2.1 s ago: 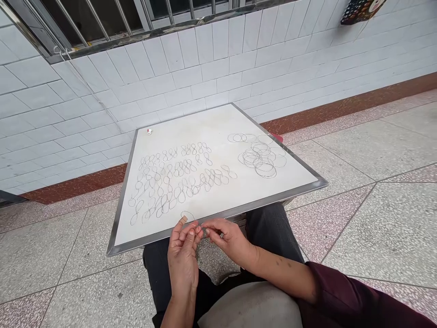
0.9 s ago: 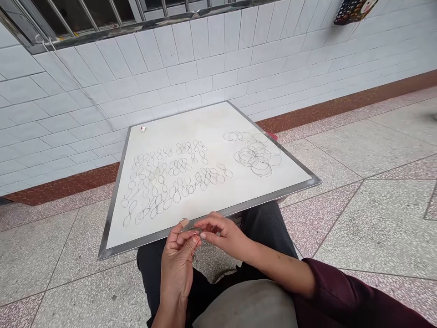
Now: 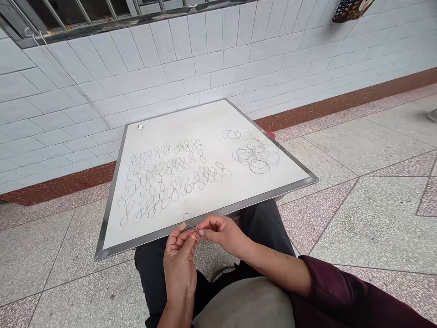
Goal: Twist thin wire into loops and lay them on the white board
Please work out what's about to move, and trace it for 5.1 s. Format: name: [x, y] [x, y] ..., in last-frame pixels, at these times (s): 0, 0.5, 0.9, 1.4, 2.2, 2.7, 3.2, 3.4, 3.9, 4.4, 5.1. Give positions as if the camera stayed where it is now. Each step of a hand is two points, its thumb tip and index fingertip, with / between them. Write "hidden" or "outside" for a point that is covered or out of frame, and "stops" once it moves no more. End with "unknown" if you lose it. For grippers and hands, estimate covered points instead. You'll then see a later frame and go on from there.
thin dark wire loop: [191, 223] [190, 225] [191, 227] [192, 230] [194, 233] [194, 233] [195, 233] [195, 233] [197, 232] [196, 237] [195, 241]
right hand: [198, 233]/[199, 232] [200, 232]/[198, 236] [201, 234]/[198, 239] [198, 239]/[199, 234] [197, 239]/[198, 235] [198, 240]/[198, 235] [197, 241]/[198, 237] [198, 240]/[199, 235] [198, 242]/[200, 230] [199, 240]/[201, 240] [197, 245]/[198, 241]

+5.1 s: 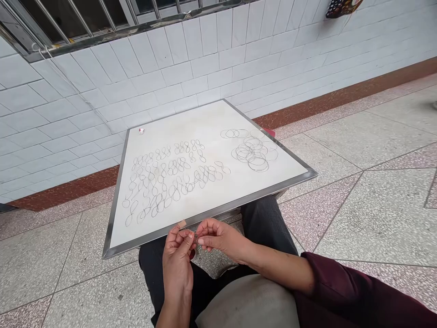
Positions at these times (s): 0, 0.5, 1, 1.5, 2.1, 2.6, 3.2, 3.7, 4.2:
thin dark wire loop: [195, 236] [197, 234] [198, 230] [199, 230] [198, 232] [200, 237] [203, 239] [204, 218] [210, 192]
left hand: [194, 231]/[184, 223] [193, 228]/[187, 225] [195, 226]/[189, 226] [197, 227]/[189, 223] [195, 227]/[185, 223] [196, 231]/[187, 224] [200, 236]/[190, 228] [202, 214]/[191, 208] [206, 189]/[200, 186]
right hand: [197, 239]/[199, 236] [199, 238]/[201, 234] [200, 225]/[203, 231] [203, 230]/[200, 233] [198, 237]/[200, 232] [202, 246]/[202, 240] [203, 239]/[205, 244] [210, 218]/[205, 221] [216, 194]/[211, 194]

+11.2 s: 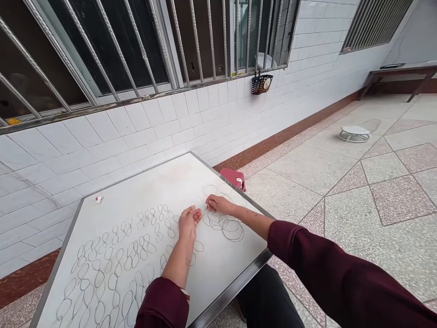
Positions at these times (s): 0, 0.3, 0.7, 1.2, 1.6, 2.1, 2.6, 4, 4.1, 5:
thin wire loop: [203, 206] [202, 206] [207, 215] [187, 290] outside outside outside outside outside outside
left hand: [192, 206]/[194, 206] [187, 211]/[188, 210] [181, 236]/[182, 232] [173, 318]/[183, 300] outside outside outside outside outside outside
right hand: [209, 203]/[206, 205] [212, 209]/[207, 205] [219, 216]/[210, 214] [194, 284]/[188, 282] outside outside outside outside outside outside

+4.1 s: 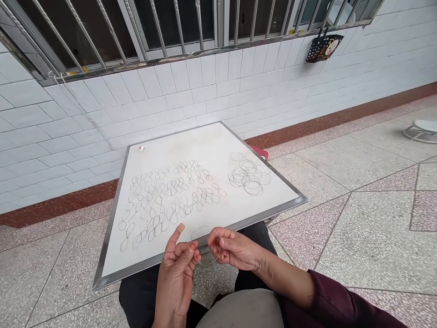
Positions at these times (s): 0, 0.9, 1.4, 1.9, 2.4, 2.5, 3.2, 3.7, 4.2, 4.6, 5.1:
thin wire loop: [203, 231] [211, 248] [210, 249] [207, 248] [212, 253] [213, 254] [201, 244] [200, 241] [199, 241] [196, 232] [199, 241]
left hand: [194, 245]/[183, 226] [211, 247]/[197, 227] [212, 248]/[194, 225] [208, 251]/[192, 223] [212, 252]/[197, 227] [212, 253]/[200, 229] [204, 247]/[187, 228] [199, 244]/[187, 226] [205, 247]/[188, 227] [201, 238]/[184, 224] [202, 244]/[192, 230]
right hand: [220, 241]/[210, 244] [216, 257]/[195, 234] [213, 255]/[201, 234] [206, 253]/[208, 241] [216, 262]/[209, 246] [216, 264]/[210, 246] [200, 244]/[207, 242] [199, 241]/[205, 239] [199, 248]/[205, 245] [198, 237]/[202, 236] [199, 239]/[203, 238]

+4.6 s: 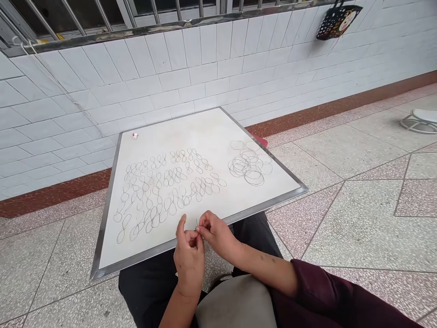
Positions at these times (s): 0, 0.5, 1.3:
thin wire loop: [195, 226] [199, 235] [197, 234]
left hand: [201, 232]/[183, 218] [202, 239]/[191, 223] [200, 241]/[190, 224]

